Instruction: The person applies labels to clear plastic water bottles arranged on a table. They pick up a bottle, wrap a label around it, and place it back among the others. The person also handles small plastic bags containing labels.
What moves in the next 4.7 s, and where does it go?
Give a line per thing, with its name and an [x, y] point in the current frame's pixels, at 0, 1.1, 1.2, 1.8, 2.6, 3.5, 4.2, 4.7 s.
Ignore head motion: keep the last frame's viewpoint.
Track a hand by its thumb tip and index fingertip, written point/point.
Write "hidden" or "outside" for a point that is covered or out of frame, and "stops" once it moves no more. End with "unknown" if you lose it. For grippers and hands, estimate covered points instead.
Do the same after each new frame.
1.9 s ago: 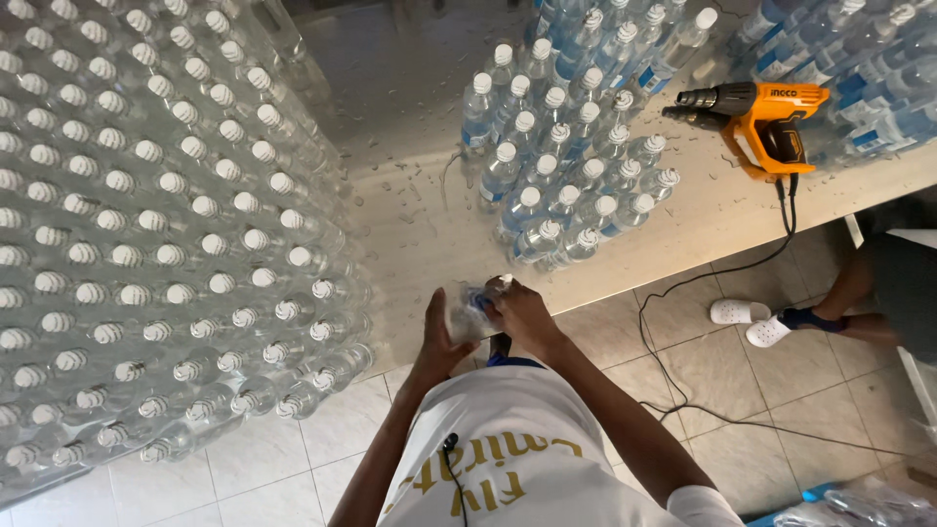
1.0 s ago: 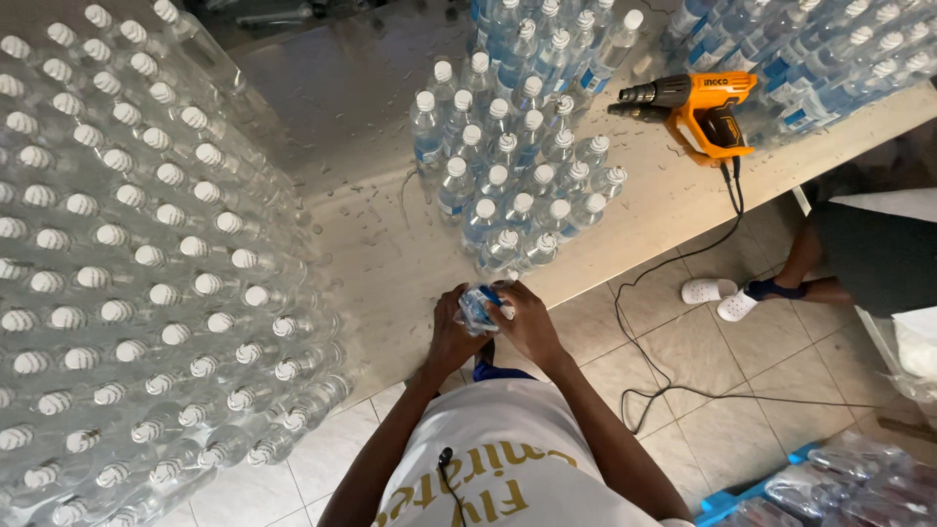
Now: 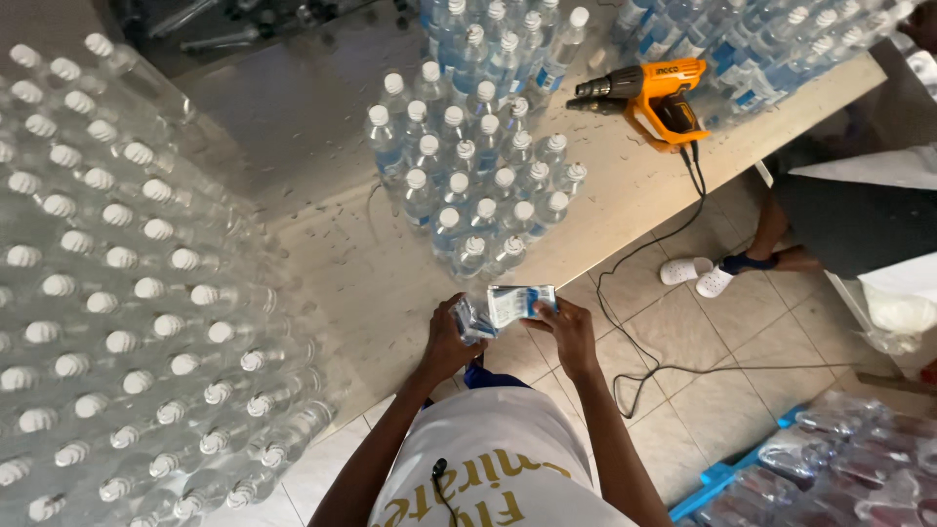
small plastic bag of labels: [471, 319] [573, 244] stops
stack of blue and white labels: [521, 303] [631, 277] [619, 277] [463, 352] [374, 463] [332, 412] [357, 363] [357, 378]
clear water bottle with white cap: hidden hidden hidden hidden [288, 464] [301, 348] [349, 301] [349, 301]
left hand: [490, 348]/[466, 295] [598, 258]/[606, 250] [573, 257]/[593, 258] [462, 351]/[452, 337] [360, 459]/[372, 436] [300, 405]/[316, 400] [337, 355]/[350, 342] [349, 366]/[359, 347]
right hand: [536, 312]/[532, 312] [652, 286]/[642, 286] [637, 285]/[627, 287] [491, 354]/[476, 347] [391, 482]/[396, 453] [316, 365]/[301, 337] [365, 353]/[369, 340] [362, 362]/[365, 351]

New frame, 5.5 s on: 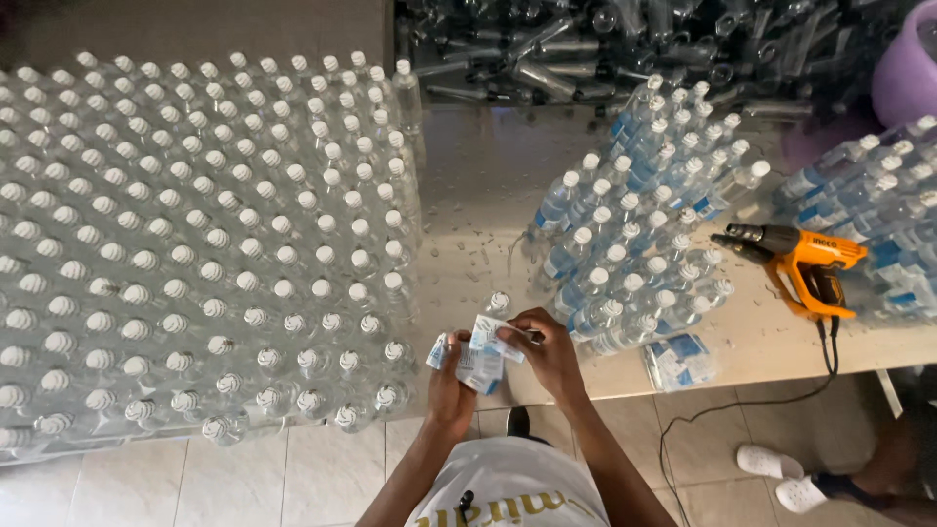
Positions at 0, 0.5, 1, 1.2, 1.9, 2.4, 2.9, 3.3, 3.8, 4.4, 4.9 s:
stack of blue and white labels: [464, 363] [484, 332] [465, 303] [464, 300] [468, 318] [457, 342] [453, 360] [452, 363] [457, 366] [449, 368] [458, 377]
clear water bottle with white cap: [498, 309] [498, 309] [498, 309] [498, 309] [500, 306] [497, 308] [494, 310] [497, 310] [507, 281] [556, 212] [551, 232]
blue and white label sleeve: [496, 337] [486, 299] [488, 289] [486, 293] [492, 309] [492, 319] [491, 321] [495, 321] [502, 292] [548, 225] [545, 241]
left hand: [455, 346]/[469, 344] [489, 313]/[494, 316] [481, 292]/[484, 307] [483, 291]/[483, 305] [486, 313]/[489, 297] [466, 326]/[472, 315] [460, 339]/[469, 333] [459, 340]/[468, 335] [465, 343]/[474, 339] [457, 348]/[467, 345] [467, 353]/[480, 351]
right hand: [502, 339]/[507, 337] [495, 296]/[496, 289] [514, 298]/[518, 294] [517, 303]/[522, 302] [514, 327]/[521, 307] [496, 339]/[499, 282] [490, 342]/[493, 303] [486, 340]/[506, 284] [507, 304]/[501, 243] [556, 237]/[556, 189] [406, 210]/[406, 168]

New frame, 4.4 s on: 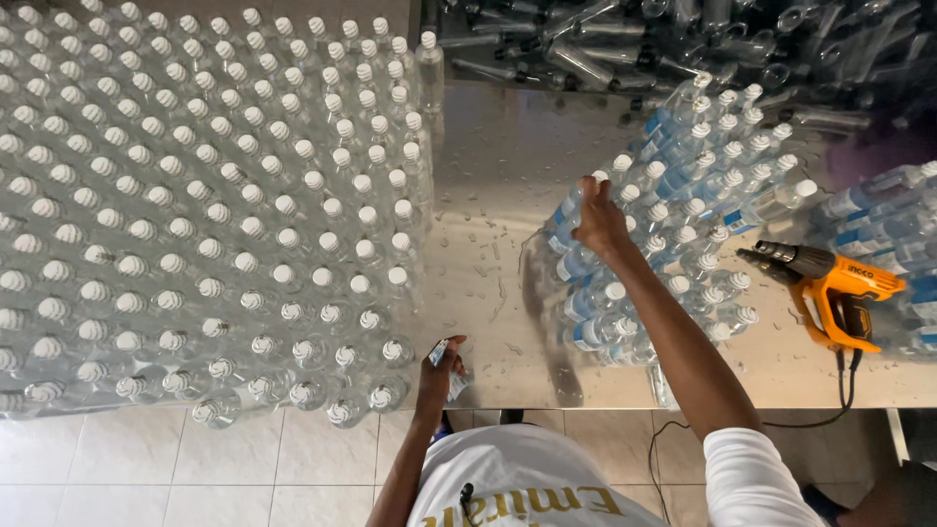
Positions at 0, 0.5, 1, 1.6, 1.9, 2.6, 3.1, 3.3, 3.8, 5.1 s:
stack of blue and white labels: [447, 366] [455, 378] [456, 372] [474, 351] [489, 362] [478, 365] [468, 333] [477, 299] [474, 307] [469, 305]
clear water bottle with white cap: [575, 214] [569, 234] stops
clear water bottle with white cap: [419, 149] [417, 156] [439, 195] [516, 314] stops
blue and white label sleeve: hidden hidden hidden hidden hidden [512, 351] [513, 321] [516, 292] stops
left hand: [457, 347]/[467, 344] [466, 355]/[480, 352] [455, 346]/[471, 339] [474, 335]/[480, 318] [488, 350]/[492, 333] [481, 347]/[491, 336] [490, 325]/[493, 319] [500, 294]/[501, 287] [497, 302]/[501, 294] [495, 300]/[495, 292]
right hand: [573, 242]/[579, 191] [416, 200]/[420, 155] [428, 215]/[442, 177] [525, 344]/[526, 299] [504, 368]/[515, 355] [531, 348]/[526, 337] [543, 324]/[515, 315] [542, 293]/[513, 286] [549, 305]/[518, 300] [536, 315]/[536, 315]

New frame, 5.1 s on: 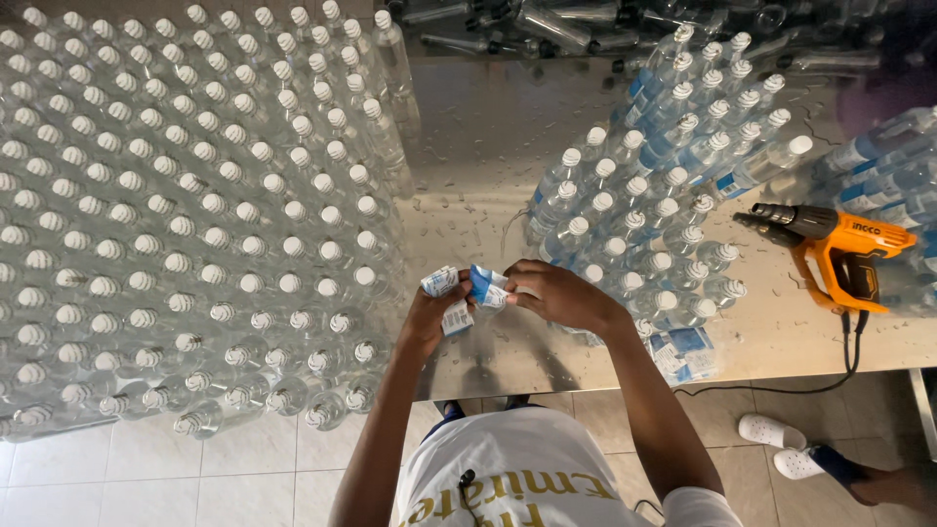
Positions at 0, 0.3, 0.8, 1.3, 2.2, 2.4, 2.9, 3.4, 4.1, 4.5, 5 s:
stack of blue and white labels: [447, 297] [443, 302] [444, 303] [448, 308] [449, 311] [445, 321] [453, 332] [455, 331] [457, 331] [457, 332] [447, 340]
clear water bottle with white cap: [490, 297] [490, 297] [490, 297] [490, 297] [492, 298] [491, 301] [487, 300] [486, 300] [485, 298] [486, 297] [496, 278]
blue and white label sleeve: [489, 287] [483, 295] [482, 291] [486, 299] [488, 305] [488, 308] [485, 308] [483, 307] [483, 307] [484, 306] [494, 286]
left hand: [472, 291]/[473, 282] [469, 301]/[468, 289] [468, 297]/[467, 287] [476, 308]/[474, 299] [477, 315]/[474, 293] [467, 320]/[468, 299] [475, 329]/[471, 308] [479, 327]/[473, 307] [481, 327]/[473, 312] [476, 327]/[472, 310] [466, 329]/[463, 314]
right hand: [510, 306]/[511, 306] [507, 314]/[509, 308] [500, 308]/[510, 290] [505, 313]/[510, 309] [490, 326]/[509, 267] [483, 328]/[499, 271] [473, 330]/[491, 291] [472, 327]/[492, 292] [467, 326]/[491, 290] [468, 329]/[494, 286] [481, 296]/[515, 248]

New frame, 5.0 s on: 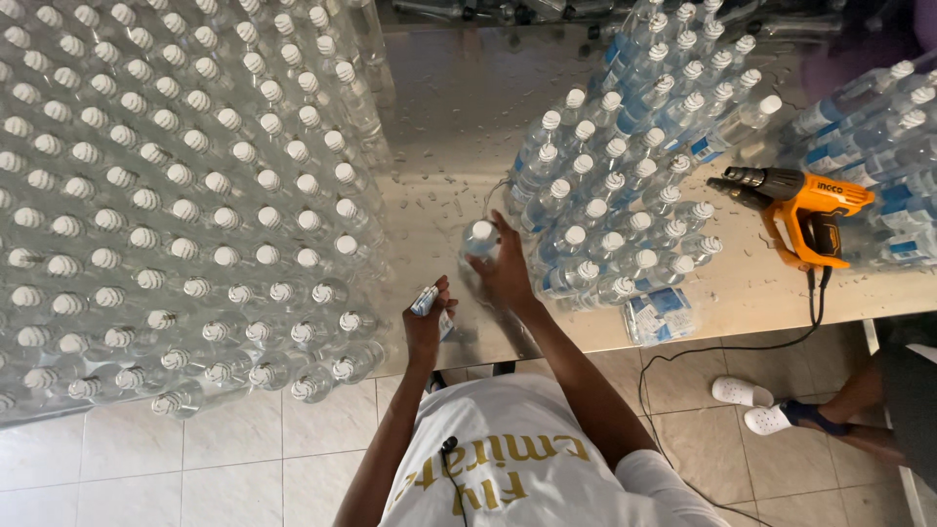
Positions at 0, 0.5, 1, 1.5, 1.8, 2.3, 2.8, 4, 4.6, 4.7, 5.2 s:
stack of blue and white labels: [432, 309] [418, 311] [424, 327] [429, 347] [431, 329] [457, 332] [458, 338] [436, 282] [436, 285] [436, 282] [438, 289]
clear water bottle with white cap: [479, 246] [504, 204] [512, 203] stops
clear water bottle with white cap: [362, 108] [362, 108] [362, 108] [357, 106] [423, 177] [481, 284] stops
blue and white label sleeve: [477, 256] [500, 213] stops
blue and white label sleeve: hidden hidden hidden hidden hidden hidden hidden [474, 263] [476, 274] [476, 271] [479, 285]
left hand: [451, 297]/[447, 283] [437, 297]/[434, 285] [438, 309]/[443, 302] [439, 338]/[442, 321] [436, 332]/[440, 311] [463, 326]/[465, 305] [461, 331]/[462, 316] [458, 270]/[462, 279] [456, 274]/[462, 285] [456, 276]/[462, 284] [463, 288]/[466, 275]
right hand: [465, 262]/[498, 212] [474, 253]/[476, 210] [430, 207]/[434, 167] [331, 124]/[353, 85] [403, 205]/[429, 164] [482, 319]/[493, 276] [485, 336]/[487, 337] [504, 274]/[502, 275] [507, 276]/[507, 280] [507, 276]/[507, 282] [493, 306]/[493, 275]

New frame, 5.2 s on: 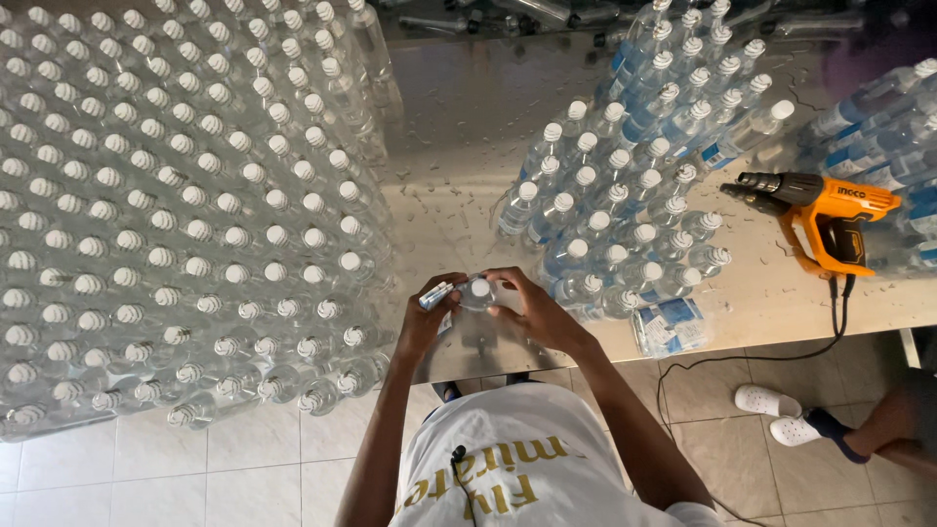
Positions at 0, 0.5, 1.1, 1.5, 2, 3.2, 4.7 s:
stack of blue and white labels: [438, 302] [444, 310] [440, 319] [449, 319] [453, 321] [529, 305] [506, 205]
clear water bottle with white cap: [515, 214] [515, 214] [515, 214] [515, 214] [515, 214] [509, 214] [490, 160]
clear water bottle with white cap: [477, 296] [479, 296] [478, 296] [477, 295] [475, 290] [515, 278] [500, 191]
bunch of labeled water bottles: [611, 214] [611, 214] [611, 214] [611, 214] [611, 214] [594, 224] [578, 175]
left hand: [462, 300]/[465, 287] [470, 308]/[466, 285] [462, 315]/[459, 294] [473, 316]/[463, 295] [486, 323]/[462, 300] [557, 311]/[512, 283] [544, 216]/[503, 182]
right hand: [490, 318]/[490, 288] [473, 321]/[495, 267] [466, 321]/[480, 282] [464, 321]/[478, 283] [521, 332]/[542, 313] [590, 329]/[670, 296] [554, 263]/[643, 220]

